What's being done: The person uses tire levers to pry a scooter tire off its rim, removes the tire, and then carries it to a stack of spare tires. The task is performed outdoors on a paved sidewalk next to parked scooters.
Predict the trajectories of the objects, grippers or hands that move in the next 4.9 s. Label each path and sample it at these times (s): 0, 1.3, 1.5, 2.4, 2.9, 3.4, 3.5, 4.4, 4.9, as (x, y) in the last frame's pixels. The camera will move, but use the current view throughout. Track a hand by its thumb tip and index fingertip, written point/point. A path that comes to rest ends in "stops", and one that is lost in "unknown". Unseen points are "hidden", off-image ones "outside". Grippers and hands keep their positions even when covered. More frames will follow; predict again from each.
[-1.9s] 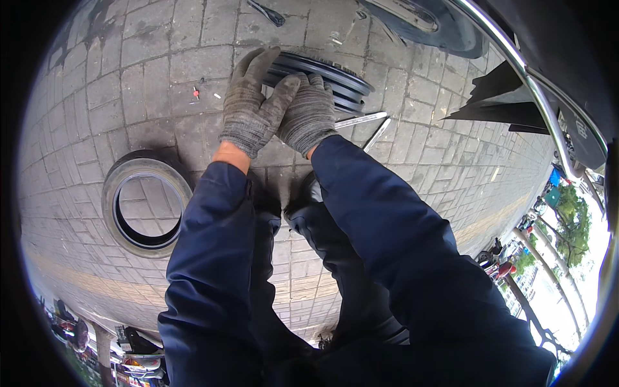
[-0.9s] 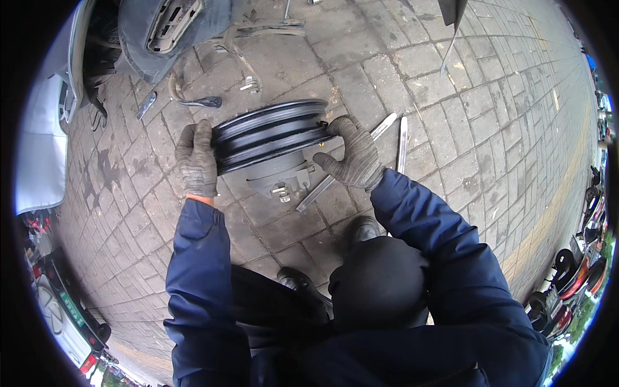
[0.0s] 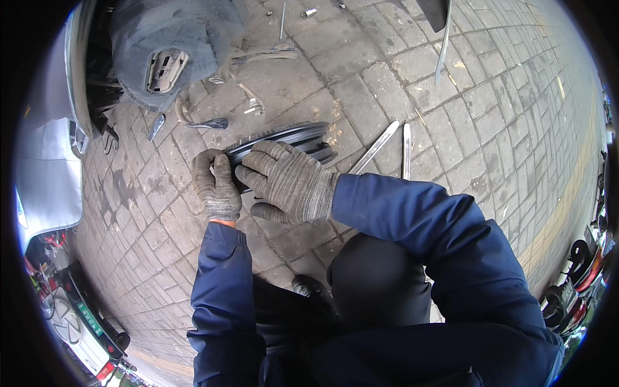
black scooter wheel rim with hub motor: (282, 150) (269, 166) (269, 165) (269, 159) (273, 151) (254, 168) (253, 164) (253, 170) (283, 143)
left hand: (221, 156)/(223, 157) (207, 167)/(209, 161) (212, 165)/(212, 160) (263, 187)/(218, 153) (259, 184)/(225, 148) (277, 191)/(236, 153) (286, 189)/(243, 152) (192, 186)/(198, 181) (160, 211)/(172, 197)
right hand: (255, 210)/(242, 170) (322, 148)/(324, 131) (317, 142)/(318, 131) (314, 101)/(288, 115) (274, 137)/(277, 130) (247, 137)/(248, 126) (254, 133)/(254, 122) (249, 149)/(244, 143) (239, 206)/(239, 197)

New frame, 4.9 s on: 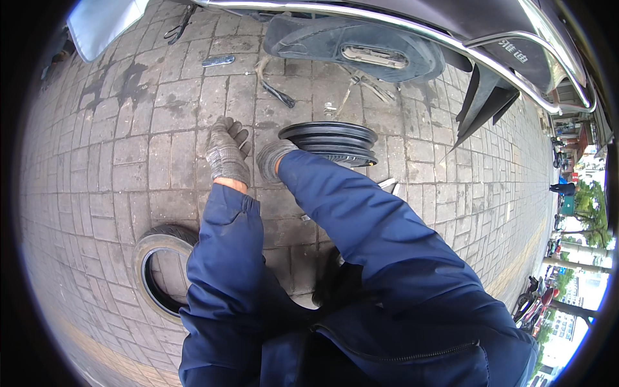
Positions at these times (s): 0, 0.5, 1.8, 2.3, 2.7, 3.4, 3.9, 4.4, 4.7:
worn black scooter tire: (168, 274) hidden (166, 281) (163, 293) (155, 293) (144, 278) (141, 278) (140, 282) (133, 269)
left hand: (221, 117)/(231, 118) (214, 110)/(224, 111) (207, 271)/(187, 274) (153, 314)/(147, 296) (147, 305)/(119, 313) (164, 299)/(118, 280) (164, 300)/(118, 278) (169, 301)/(121, 280) (156, 280)/(113, 256)
right hand: (270, 169)/(268, 164) (330, 159)/(331, 149) (259, 212)/(260, 210) (241, 271)/(239, 262) (244, 257)/(243, 247) (240, 249)/(238, 241) (235, 249)/(235, 241) stops

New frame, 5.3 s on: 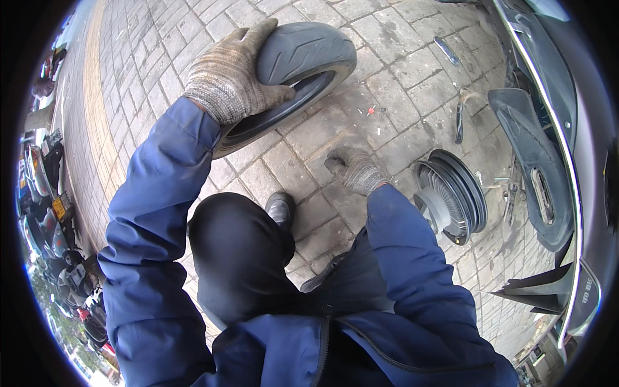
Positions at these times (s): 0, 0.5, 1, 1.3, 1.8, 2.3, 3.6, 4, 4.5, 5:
worn black scooter tire: (285, 85) (303, 84) (303, 80) (303, 84) (313, 86) (316, 87) (319, 84) (317, 86) (318, 88) (316, 93)
left hand: (279, 89)/(273, 23) (234, 136)/(180, 44) (183, 118)/(179, 66) (181, 111)/(183, 68) (179, 86)/(196, 78) (181, 83)/(198, 77) (168, 72)/(198, 65) (172, 73)/(198, 68) (173, 69)/(200, 66) (177, 66)/(206, 67)
right hand: (327, 164)/(332, 159) (365, 117)/(361, 121) (413, 118)/(390, 107) (413, 122)/(392, 111) (421, 125)/(403, 114) (422, 127)/(406, 117) (429, 128)/(410, 115) (428, 129)/(411, 116) (429, 127)/(410, 114) (429, 123)/(412, 113)

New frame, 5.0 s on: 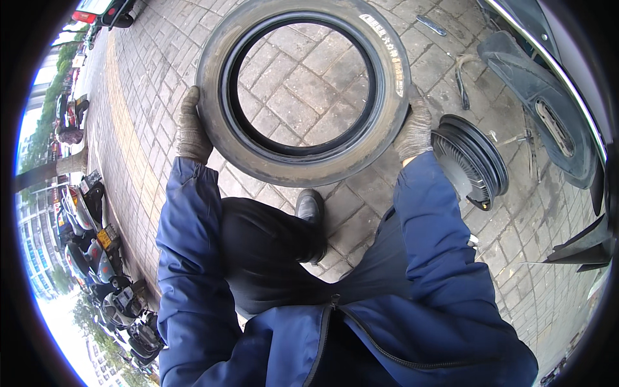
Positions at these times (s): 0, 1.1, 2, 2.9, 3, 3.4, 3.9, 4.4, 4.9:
right hand: (412, 87)/(398, 84) (428, 87)/(404, 82) (431, 88)/(411, 80) (415, 90)/(407, 72) (415, 91)/(407, 72) stops

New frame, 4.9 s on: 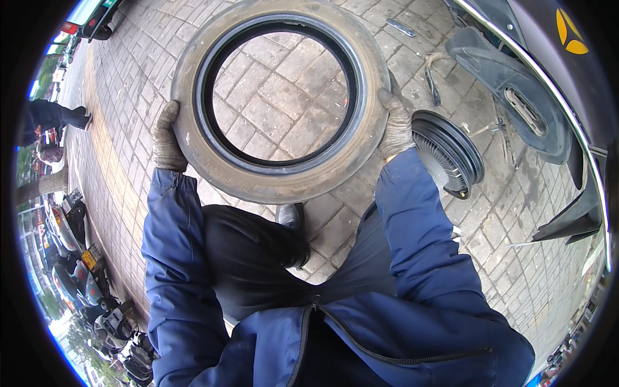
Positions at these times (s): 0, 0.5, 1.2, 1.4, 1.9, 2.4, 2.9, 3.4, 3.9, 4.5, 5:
worn black scooter tire: (280, 99) (278, 99) (276, 97) (277, 96) (279, 96) (279, 96) (280, 95) (282, 94) (284, 93) (283, 87) (281, 86)
left hand: (172, 105)/(186, 98) (175, 104)/(190, 99) (182, 101)/(192, 93) (182, 100)/(190, 93) (185, 100)/(193, 91) (184, 100)/(194, 92) (181, 100)/(192, 95) (179, 101)/(193, 95) (186, 105)/(193, 96) (186, 113)/(187, 94) (188, 111)/(185, 94)

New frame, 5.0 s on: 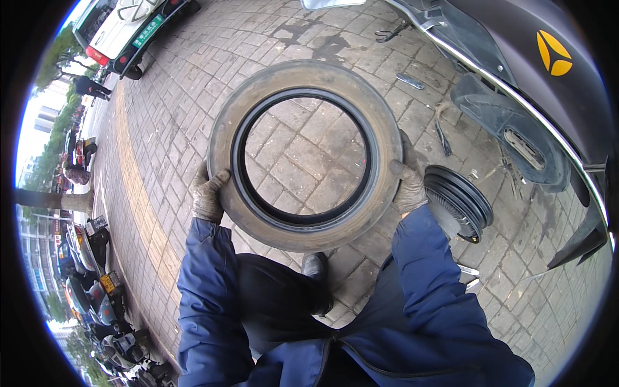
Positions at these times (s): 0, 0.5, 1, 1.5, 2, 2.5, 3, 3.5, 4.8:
left hand: (225, 173)/(220, 156) (233, 171)/(225, 153) (208, 159)/(227, 153) (195, 137)/(224, 129) (199, 131)/(226, 124) (199, 136)/(220, 137) (202, 152)/(218, 149) (207, 149)/(222, 148) (217, 145)/(227, 149)
right hand: (394, 166)/(397, 134) (396, 164)/(396, 133) (397, 155)/(390, 141) (373, 177)/(370, 169) (375, 176)/(371, 171) (372, 177)/(372, 166) (378, 161)/(369, 164) (390, 154)/(375, 163) (386, 155)/(379, 160)

